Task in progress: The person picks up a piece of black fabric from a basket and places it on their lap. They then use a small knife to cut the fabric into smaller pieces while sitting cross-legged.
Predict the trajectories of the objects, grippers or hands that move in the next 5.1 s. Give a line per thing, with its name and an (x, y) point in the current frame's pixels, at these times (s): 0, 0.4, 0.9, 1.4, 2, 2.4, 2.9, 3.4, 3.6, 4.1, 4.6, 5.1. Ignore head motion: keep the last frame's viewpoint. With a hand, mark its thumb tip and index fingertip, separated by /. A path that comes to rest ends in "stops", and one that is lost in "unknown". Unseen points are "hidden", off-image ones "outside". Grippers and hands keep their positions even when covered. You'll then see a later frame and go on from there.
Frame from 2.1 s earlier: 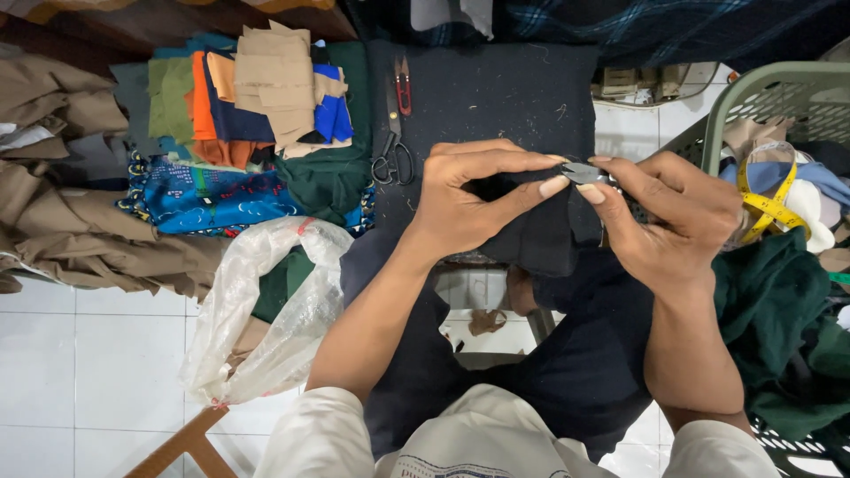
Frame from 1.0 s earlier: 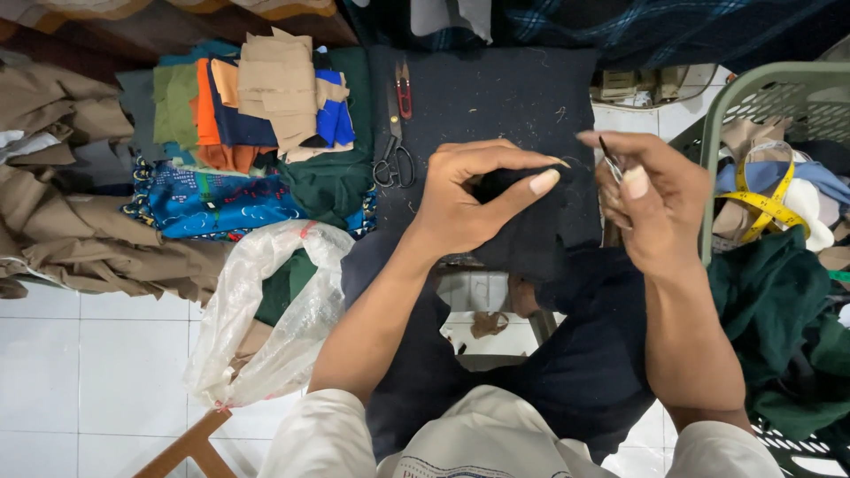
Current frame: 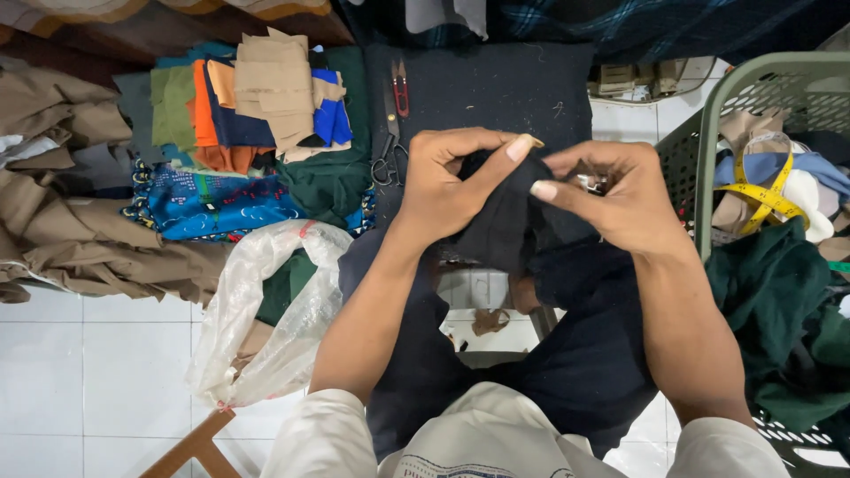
black fabric piece: (515, 215) (524, 219) (508, 224) (509, 226) (511, 227) (510, 227) (508, 216) (504, 220) (509, 221) (506, 220) (499, 218) (490, 203)
metal thread snips: (591, 181) (619, 168) (580, 208) (593, 198) (607, 166) (620, 153) (600, 176) (588, 193) (585, 189) (605, 166) (700, 134) (703, 114)
left hand: (527, 146)/(533, 149) (520, 163)/(525, 173) (514, 147)/(505, 181) (521, 153)/(512, 183) (532, 184)/(534, 161) (524, 186)/(531, 176) (504, 156)/(515, 155) (518, 167)/(531, 170) (521, 167)/(532, 171) (519, 164)/(532, 171) (518, 158)/(513, 180) (497, 137)/(491, 162)
right hand: (541, 188)/(550, 159) (564, 163)/(563, 162) (525, 189)/(530, 167) (536, 180)/(537, 177) (563, 155)/(561, 169) (581, 138)/(564, 170) (549, 163)/(557, 155) (530, 173)/(534, 166) (537, 165)/(538, 169) (563, 139)/(554, 160) (650, 100)/(644, 128) (634, 96)/(666, 77)

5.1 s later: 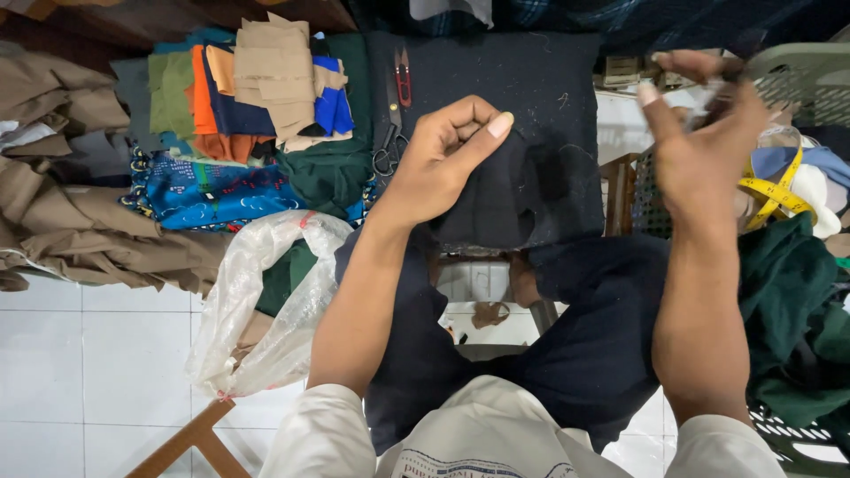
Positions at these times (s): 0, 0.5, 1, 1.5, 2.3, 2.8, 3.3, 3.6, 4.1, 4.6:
black fabric piece: (498, 193) (511, 215) (537, 213) (531, 208) (540, 175) (528, 166) (513, 166) (515, 172) (513, 157) (524, 181)
metal thread snips: (717, 104) (590, 167) (622, 135) (625, 150) (655, 129) (657, 141) (599, 175) (593, 181) (592, 168) (583, 136)
left hand: (506, 124)/(500, 150) (527, 153)/(533, 150) (508, 161)/(519, 168) (502, 124)/(501, 163) (508, 131)/(479, 199) (546, 135)/(543, 123) (536, 134)/(515, 122) (528, 138)/(506, 134) (533, 144)/(507, 147) (547, 168)/(542, 152)
right hand: (647, 85)/(681, 64) (535, 188)/(539, 160) (554, 160)/(561, 161) (564, 156)/(565, 157) (595, 118)/(592, 131) (595, 135)/(587, 148) (548, 150)/(566, 119) (546, 148)/(550, 139) (544, 144)/(560, 116) (563, 128)/(562, 145)

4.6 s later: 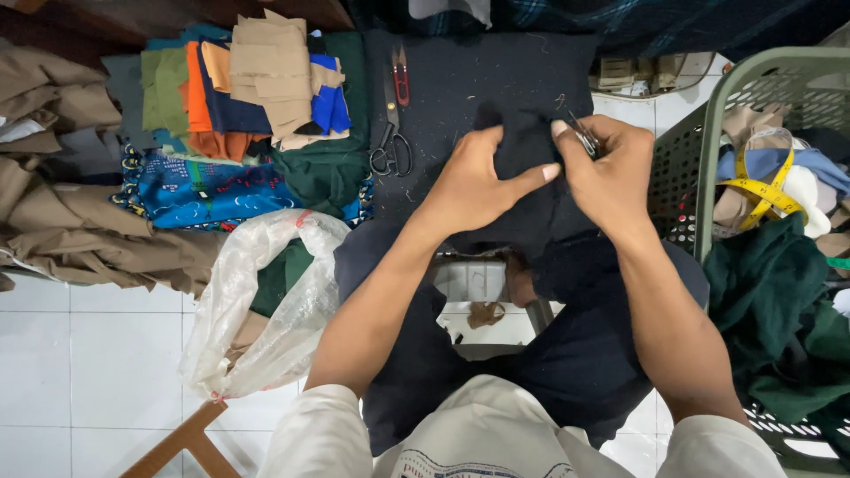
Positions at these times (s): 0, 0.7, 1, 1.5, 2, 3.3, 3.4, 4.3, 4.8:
black fabric piece: (525, 179) (612, 109) (646, 93) (608, 134) (544, 162) (490, 126) (485, 127) (511, 133) (505, 134)
metal thread snips: (583, 135) (762, 84) (818, 86) (759, 96) (660, 107) (603, 151) (595, 157) (629, 181) (634, 167)
left hand: (549, 167)/(544, 151) (572, 194)/(565, 186) (524, 168)/(532, 156) (559, 215)/(521, 186) (554, 168)/(557, 134) (531, 143)/(498, 100) (528, 142)/(493, 93) (559, 171)/(534, 144) (555, 164)/(534, 146)
right hand: (563, 127)/(562, 145) (740, 36)/(691, 124) outside/(790, 113) (705, 60)/(691, 89) (604, 97)/(591, 115) (629, 144)/(569, 127) (609, 162)/(565, 133) (586, 143)/(577, 153) (594, 139)/(589, 165)

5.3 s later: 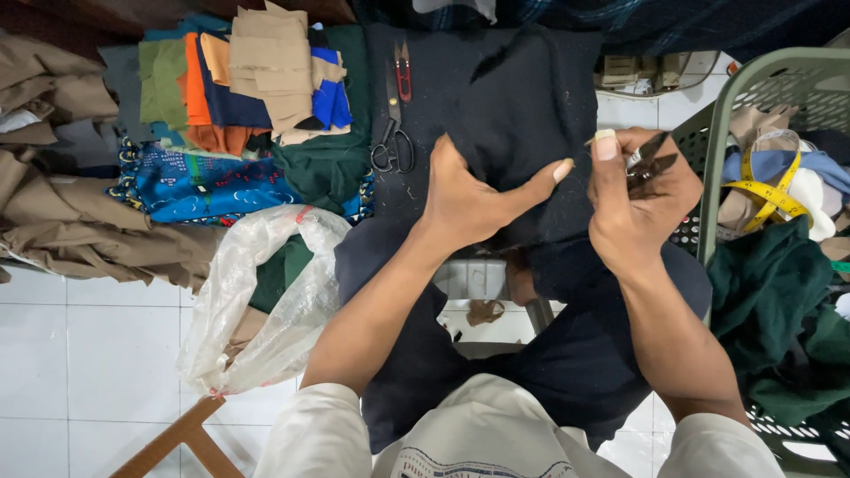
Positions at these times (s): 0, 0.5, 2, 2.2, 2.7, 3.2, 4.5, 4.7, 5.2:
black fabric piece: (511, 133) (489, 122) (483, 122) (483, 122) (490, 126) (492, 126) (509, 134) stops
metal thread snips: (643, 162) (593, 137) (574, 150) (573, 153) (578, 149) (578, 149) (583, 143) stops
left hand: (563, 162)/(536, 135) (533, 136)/(493, 82) (555, 158)/(522, 103) (555, 158)/(524, 108) (556, 166)/(529, 112) (556, 172)/(532, 111) (559, 175)/(540, 130) (561, 175)/(541, 133) (561, 176)/(544, 141)
right hand: (607, 139)/(596, 168) (596, 147)/(582, 121) (575, 155)/(578, 127) (568, 154)/(576, 123) (573, 151)/(586, 120) (572, 151)/(583, 119) (577, 148)/(591, 120) stops

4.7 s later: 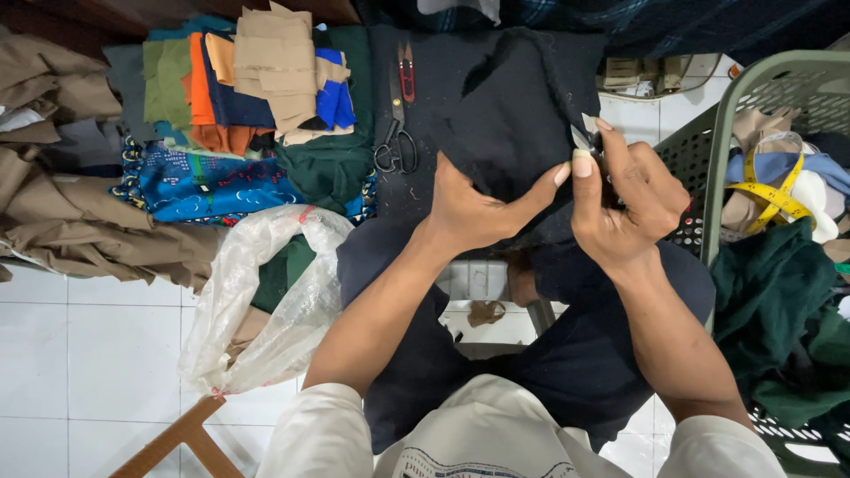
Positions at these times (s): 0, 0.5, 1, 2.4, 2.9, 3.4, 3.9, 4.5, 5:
black fabric piece: (515, 135) (515, 135) (523, 139) (534, 140) (543, 146) (544, 143) (502, 128) stops
metal thread snips: (588, 145) (589, 145) (614, 162) (625, 148) (650, 122) (634, 113) (605, 150) (608, 140) (608, 138)
left hand: (566, 176)/(547, 134) (567, 177)/(550, 142) (569, 179)/(553, 150) (577, 169)/(542, 134) (572, 183)/(550, 125) (571, 176)/(545, 130) (543, 142)/(502, 101) (543, 148)/(497, 99) (540, 143)/(487, 87)
right hand: (584, 148)/(599, 122) (587, 149)/(596, 125) (573, 148)/(605, 117) (581, 133)/(588, 138) (606, 128)/(607, 154) (595, 124)/(595, 156) (544, 162)/(566, 135) (572, 139)/(564, 153) (576, 138)/(567, 147)

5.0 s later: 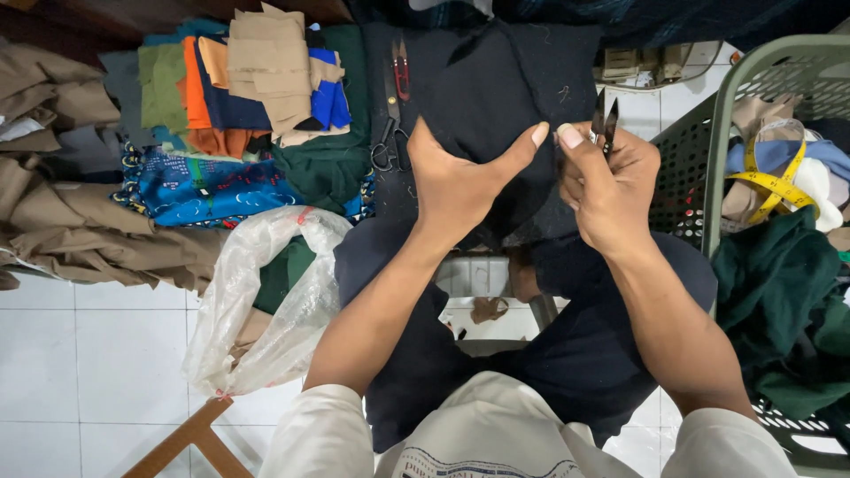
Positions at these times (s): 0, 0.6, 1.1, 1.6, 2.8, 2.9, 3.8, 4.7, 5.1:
black fabric piece: (491, 122) (471, 119) (479, 122) (481, 122) (483, 122) (485, 122) (482, 118) (470, 116) (472, 115)
metal thread snips: (602, 130) (558, 131) (554, 137) (557, 138) (584, 153) (585, 153) (580, 129) (550, 138) (584, 130)
left hand: (531, 138)/(476, 82) (522, 129)/(423, 60) (534, 140)/(433, 63) (537, 141)/(437, 64) (525, 137)/(469, 76) (530, 135)/(481, 77) (530, 133)/(457, 71) (529, 140)/(434, 62) (526, 138)/(434, 57)
right hand: (569, 131)/(560, 141) (570, 138)/(553, 108) (568, 150)/(557, 119) (566, 148)/(559, 117) (541, 151)/(561, 124) (544, 147)/(562, 127) (582, 138)/(558, 121) (553, 151)/(551, 123) (587, 142)/(558, 125)

